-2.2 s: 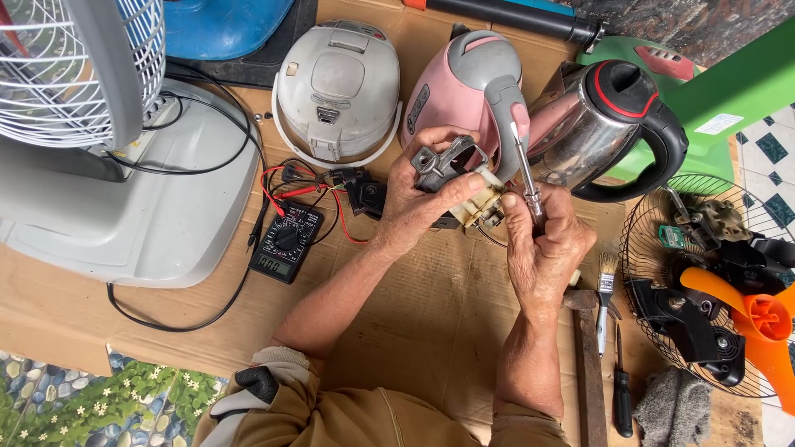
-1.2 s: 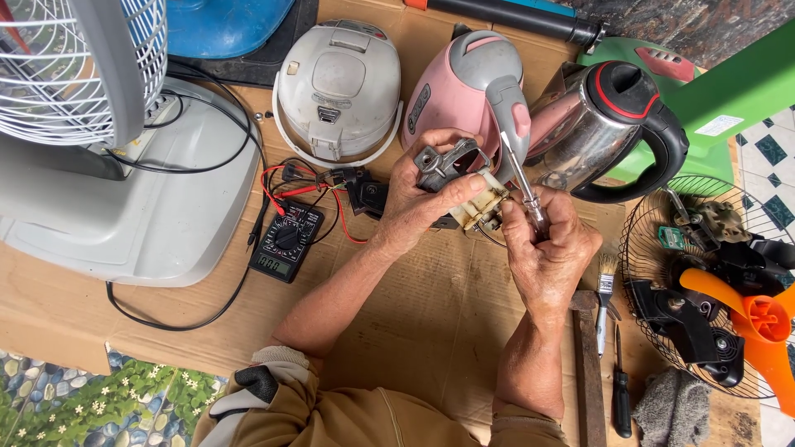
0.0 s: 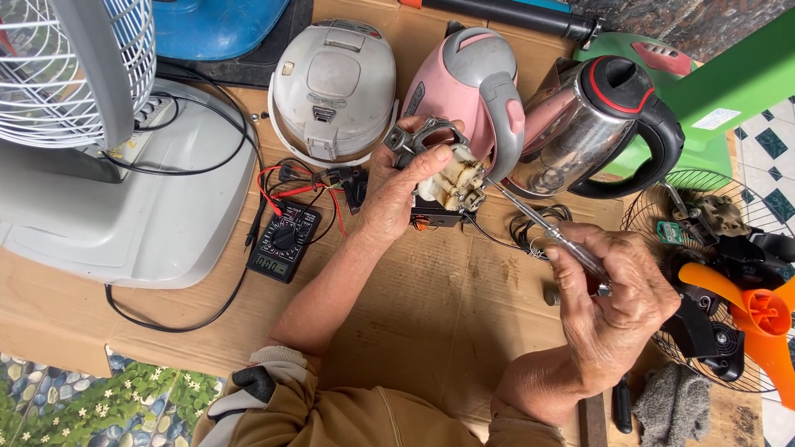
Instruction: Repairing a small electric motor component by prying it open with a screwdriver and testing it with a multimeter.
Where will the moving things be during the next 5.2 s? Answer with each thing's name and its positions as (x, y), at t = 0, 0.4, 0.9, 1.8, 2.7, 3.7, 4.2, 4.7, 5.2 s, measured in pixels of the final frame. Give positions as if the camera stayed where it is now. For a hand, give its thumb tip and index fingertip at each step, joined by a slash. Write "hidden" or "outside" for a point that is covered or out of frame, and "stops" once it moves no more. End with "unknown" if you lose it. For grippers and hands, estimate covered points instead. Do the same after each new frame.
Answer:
grey metal and cream plastic motor gearbox: (437, 164) (436, 165) (438, 163) (436, 168) (428, 162) (432, 162) (419, 152) (424, 153) (426, 157)
screwdriver with clear handle: (551, 232) (548, 229) (550, 226) (553, 230) (544, 230) (544, 225) (532, 216) (542, 214) (541, 216)
left hand: (443, 153)/(439, 125) (446, 155)/(442, 128) (448, 153)/(442, 128) (448, 160)/(443, 127) (440, 156)/(432, 122) (443, 156)/(435, 122) (428, 144)/(418, 111) (434, 148)/(424, 113) (437, 152)/(427, 116)
right hand: (554, 239)/(565, 232) (549, 235)/(559, 226) (546, 232)/(561, 220) (549, 237)/(573, 227) (539, 245)/(568, 231) (540, 236)/(564, 222) (530, 223)/(556, 226) (543, 224)/(564, 221) (540, 229)/(566, 218)

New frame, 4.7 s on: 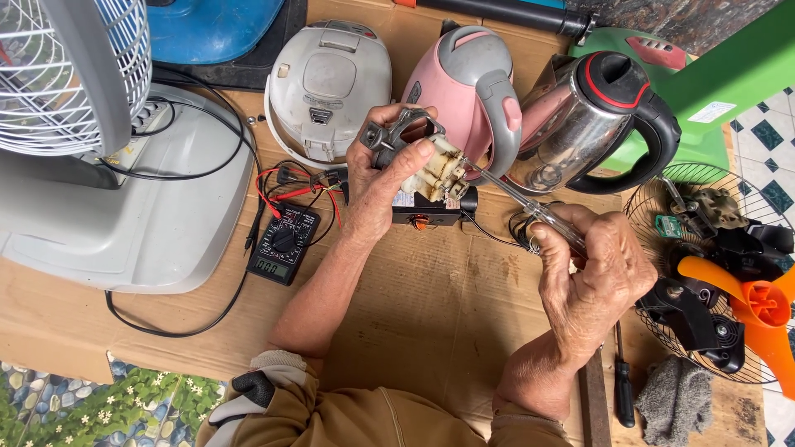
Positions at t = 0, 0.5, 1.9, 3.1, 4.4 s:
right hand: (539, 221)/(559, 217) (536, 226)/(562, 215) (537, 227)/(554, 218) (527, 228)/(549, 222) (537, 222)/(537, 223)

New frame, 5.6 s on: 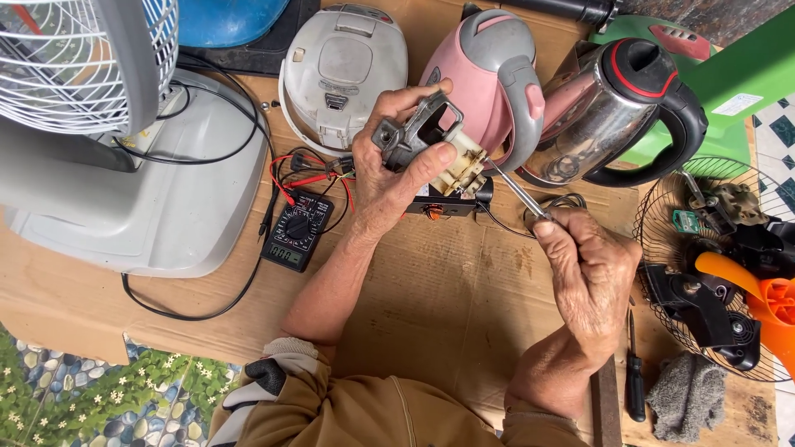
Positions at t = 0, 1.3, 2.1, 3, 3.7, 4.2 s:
grey metal and cream plastic motor gearbox: (436, 147) (445, 148) (436, 141) (448, 152) stops
screwdriver with clear handle: (540, 214) (541, 202) (538, 199) (561, 204) (563, 212) (563, 212)
left hand: (449, 148)/(436, 90) (462, 146)/(449, 93) (451, 137)/(445, 95) (454, 141)/(459, 110) stops
right hand: (541, 219)/(533, 220) (551, 213)/(541, 205) (545, 211)/(527, 213) (565, 210)/(582, 184) (604, 216)/(579, 197) (564, 213)/(576, 194)

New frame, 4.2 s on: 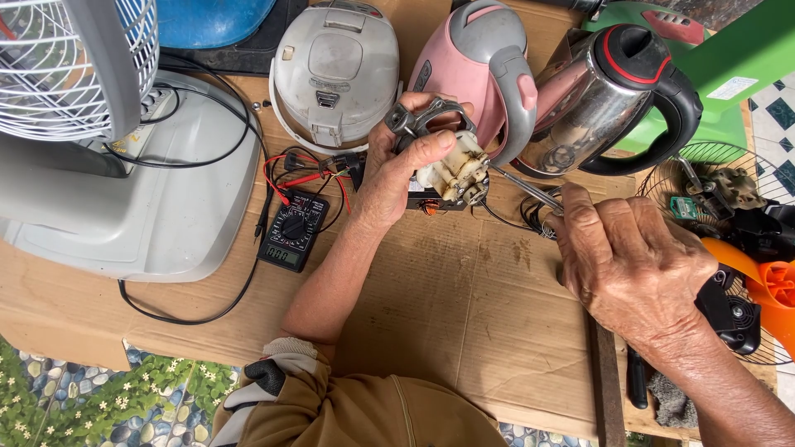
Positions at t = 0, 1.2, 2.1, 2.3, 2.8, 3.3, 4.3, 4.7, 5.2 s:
screwdriver with clear handle: (554, 205) (545, 209) (532, 230) (529, 231) (541, 231) (550, 224) (541, 224) stops
left hand: (449, 138)/(450, 107) (459, 145)/(451, 92) (459, 136)/(455, 106) (458, 138)/(455, 106) (468, 148)/(458, 96) (461, 141)/(448, 99) (451, 132)/(436, 95) stops
right hand: (556, 206)/(567, 187) (554, 211)/(533, 229) (553, 230)/(543, 214) (556, 232)/(542, 222) (551, 243)/(536, 220) (550, 231)/(564, 209) (558, 218)/(556, 217) (529, 237)/(555, 209) (546, 215)/(553, 214)

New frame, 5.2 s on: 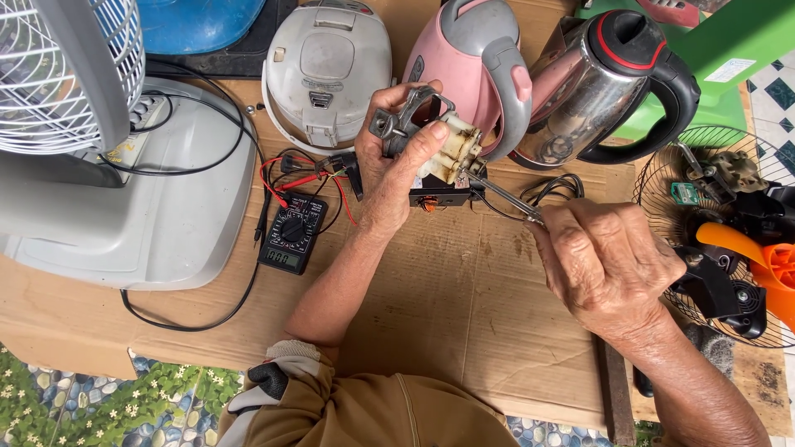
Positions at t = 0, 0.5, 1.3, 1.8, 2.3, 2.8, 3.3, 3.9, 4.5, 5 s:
right hand: (541, 210)/(548, 209) (522, 227)/(564, 198) (523, 224)/(565, 198) (536, 217)/(560, 196) (552, 204)/(554, 204) (541, 214)/(538, 226) (525, 216)/(551, 199) (550, 204)/(524, 232) (521, 226)/(548, 228) (541, 203)/(550, 246)

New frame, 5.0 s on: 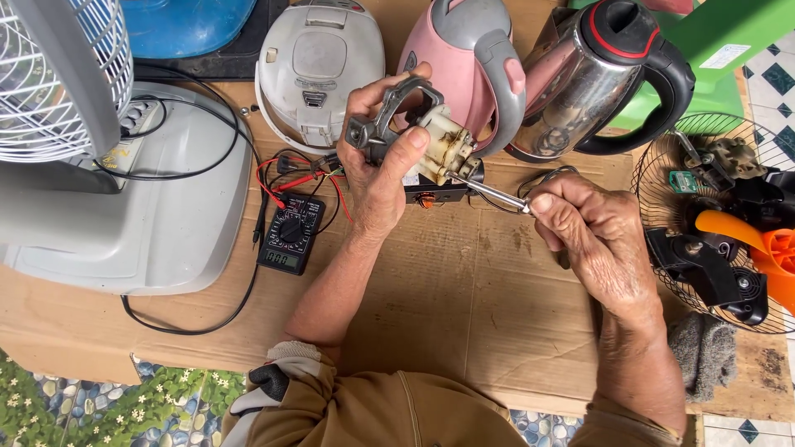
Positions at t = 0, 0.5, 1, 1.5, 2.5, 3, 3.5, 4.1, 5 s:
grey metal and cream plastic motor gearbox: (415, 133) (430, 133) (438, 137) (436, 138) (415, 125) (404, 132) (393, 120) (392, 130) (423, 131)
screwdriver with clear handle: (524, 206) (527, 208) (536, 201) (532, 202) (522, 197) (520, 201) (506, 189) (509, 211) (527, 217)
left hand: (423, 133)/(404, 83) (418, 113)/(417, 94) (428, 117)/(425, 100) (429, 116)/(426, 101) (420, 115)/(405, 80) (416, 132)/(395, 81) (391, 111)/(371, 78) (402, 129)/(377, 80) (432, 126)/(416, 86)
right hand: (538, 194)/(548, 238) (530, 215)/(541, 203) (539, 211)/(554, 200) (535, 208)/(548, 197) (524, 199)/(531, 192) (539, 188)/(526, 203) (515, 194)/(519, 192) (522, 216)/(519, 203) (526, 214)/(535, 206)

